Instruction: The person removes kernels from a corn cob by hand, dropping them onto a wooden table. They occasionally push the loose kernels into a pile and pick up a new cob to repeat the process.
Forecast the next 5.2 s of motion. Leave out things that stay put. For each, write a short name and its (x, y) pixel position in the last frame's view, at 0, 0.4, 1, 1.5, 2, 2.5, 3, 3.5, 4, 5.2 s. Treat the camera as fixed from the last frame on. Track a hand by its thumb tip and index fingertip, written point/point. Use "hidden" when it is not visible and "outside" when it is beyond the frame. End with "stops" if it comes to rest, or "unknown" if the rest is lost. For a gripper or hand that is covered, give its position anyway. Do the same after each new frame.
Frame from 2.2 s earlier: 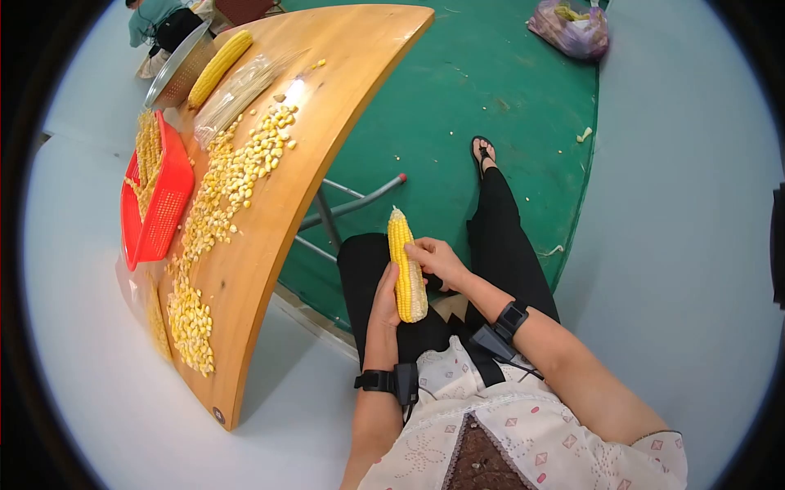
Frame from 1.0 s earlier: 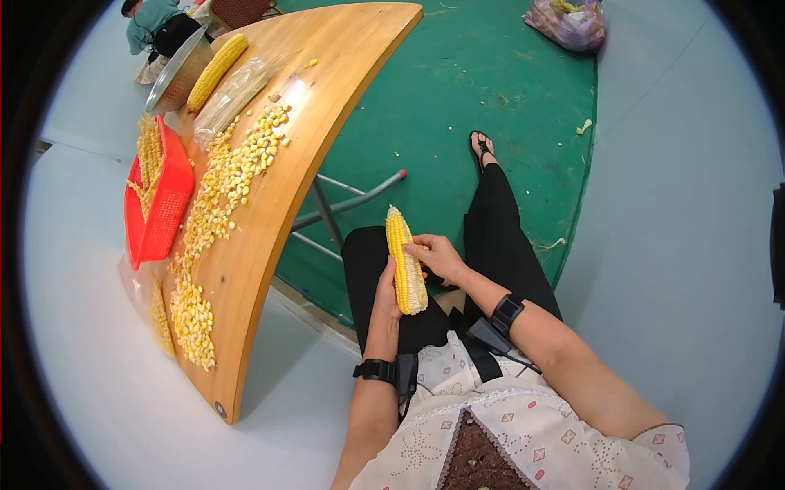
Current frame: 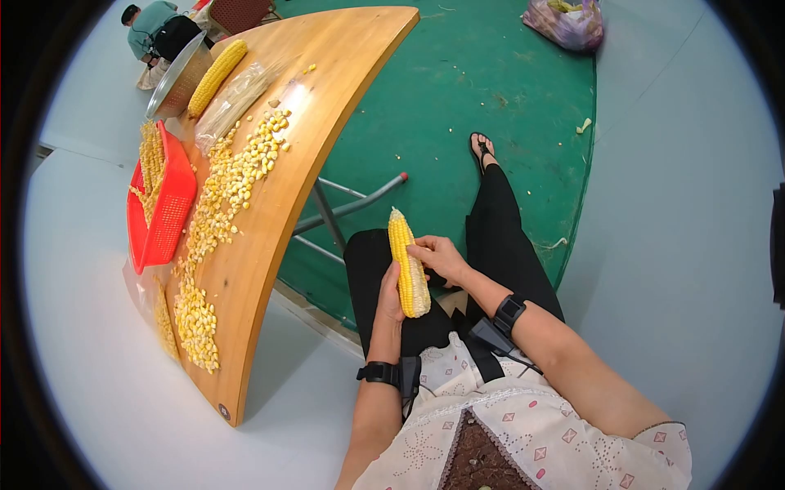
handful of corn kernels: (423, 250) (424, 250) (429, 242) (430, 246) (427, 248) (428, 247) (429, 247) (429, 247) (429, 248) (440, 247)
right hand: (410, 247)/(409, 247) (420, 238)/(413, 246) (412, 241)/(416, 243) (413, 247)/(414, 244) (422, 234)/(417, 242) (413, 244)/(414, 243) (423, 235)/(418, 240) (415, 243)/(415, 243) (423, 234)/(418, 240) (433, 228)/(427, 241)

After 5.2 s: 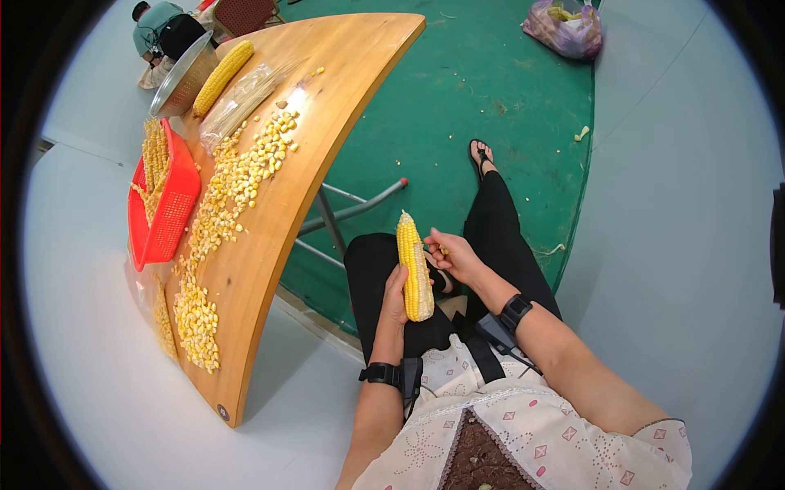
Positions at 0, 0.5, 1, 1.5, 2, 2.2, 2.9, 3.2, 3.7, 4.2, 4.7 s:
right hand: (435, 231)/(429, 244) (419, 243)/(418, 242) (426, 238)/(419, 240) (420, 240)/(419, 242) (427, 238)/(417, 241) (431, 231)/(421, 239) (425, 238)/(418, 242) (430, 229)/(422, 237) (423, 238)/(420, 240) (432, 228)/(423, 237) (424, 236)/(421, 240)

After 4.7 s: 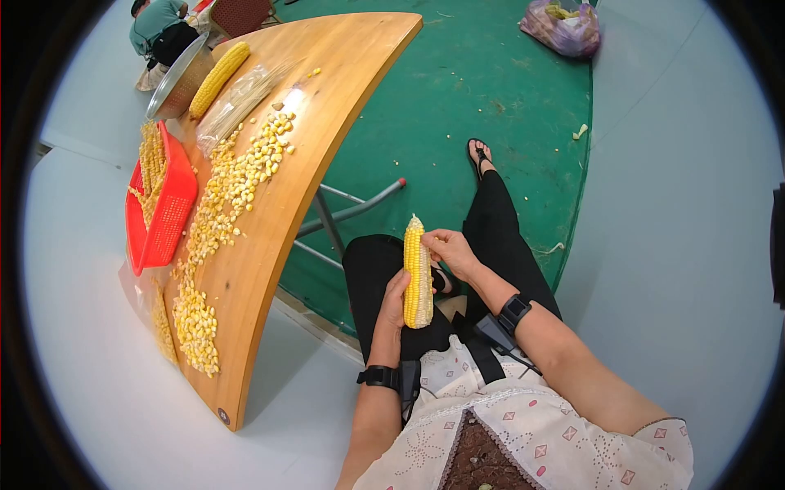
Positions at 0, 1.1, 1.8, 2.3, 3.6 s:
partly shelled corn cob: (417, 273) (417, 273) (417, 275) (418, 275) (399, 271)
left hand: (406, 271)/(423, 267) (407, 271)/(422, 266) (405, 273)/(422, 267) (408, 273)/(424, 268) (381, 270)/(406, 263)
right hand: (423, 237)/(420, 241) (424, 230)/(419, 239) (431, 225)/(419, 230) (423, 231)/(420, 235) (451, 218)/(426, 228)

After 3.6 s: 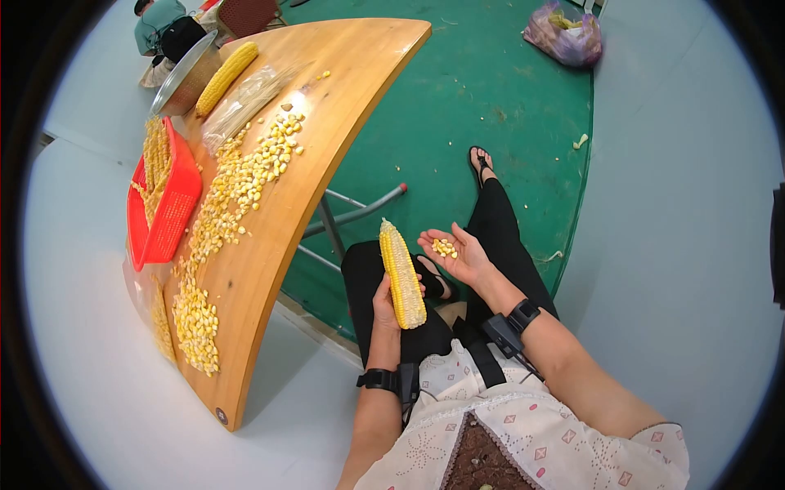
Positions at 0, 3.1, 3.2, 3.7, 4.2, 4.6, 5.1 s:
partly shelled corn cob: (401, 274) hidden (389, 284) (383, 285) (386, 281) stops
right hand: (454, 223)/(430, 232) (176, 271)/(170, 268) (186, 271)/(176, 273) (188, 273)/(177, 280) (186, 278)/(180, 278) (181, 280)/(180, 281) (190, 241)/(189, 241)

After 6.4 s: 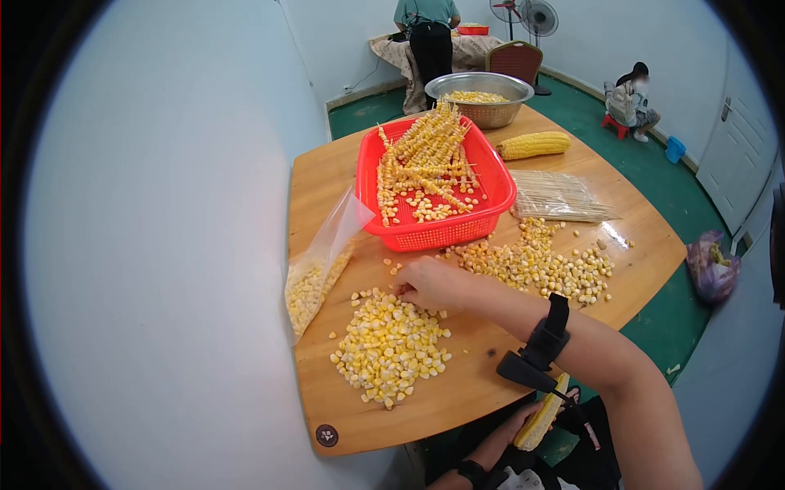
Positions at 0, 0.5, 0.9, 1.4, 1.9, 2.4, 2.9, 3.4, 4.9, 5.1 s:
right hand: (406, 296)/(404, 293) (410, 291)/(412, 286) (415, 280)/(408, 277) (409, 281)/(397, 283) (429, 270)/(421, 267) (413, 273)/(398, 269) (420, 275)/(417, 270) (470, 263)/(470, 260) (463, 306)/(461, 302) (451, 329)/(447, 322)

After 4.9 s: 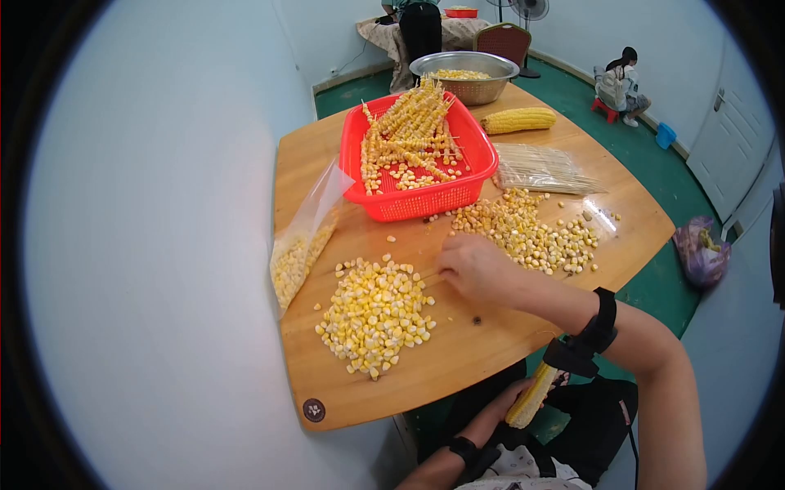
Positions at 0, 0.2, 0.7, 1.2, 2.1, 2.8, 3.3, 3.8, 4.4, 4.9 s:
right hand: (447, 273)/(444, 269) (435, 296)/(431, 290) (428, 287)/(426, 278) (410, 284)/(403, 279) (359, 253)/(358, 250) (358, 262)/(357, 262) (352, 263)/(353, 256) (404, 242)/(403, 240) (376, 255)/(381, 239) (337, 302)/(347, 278)

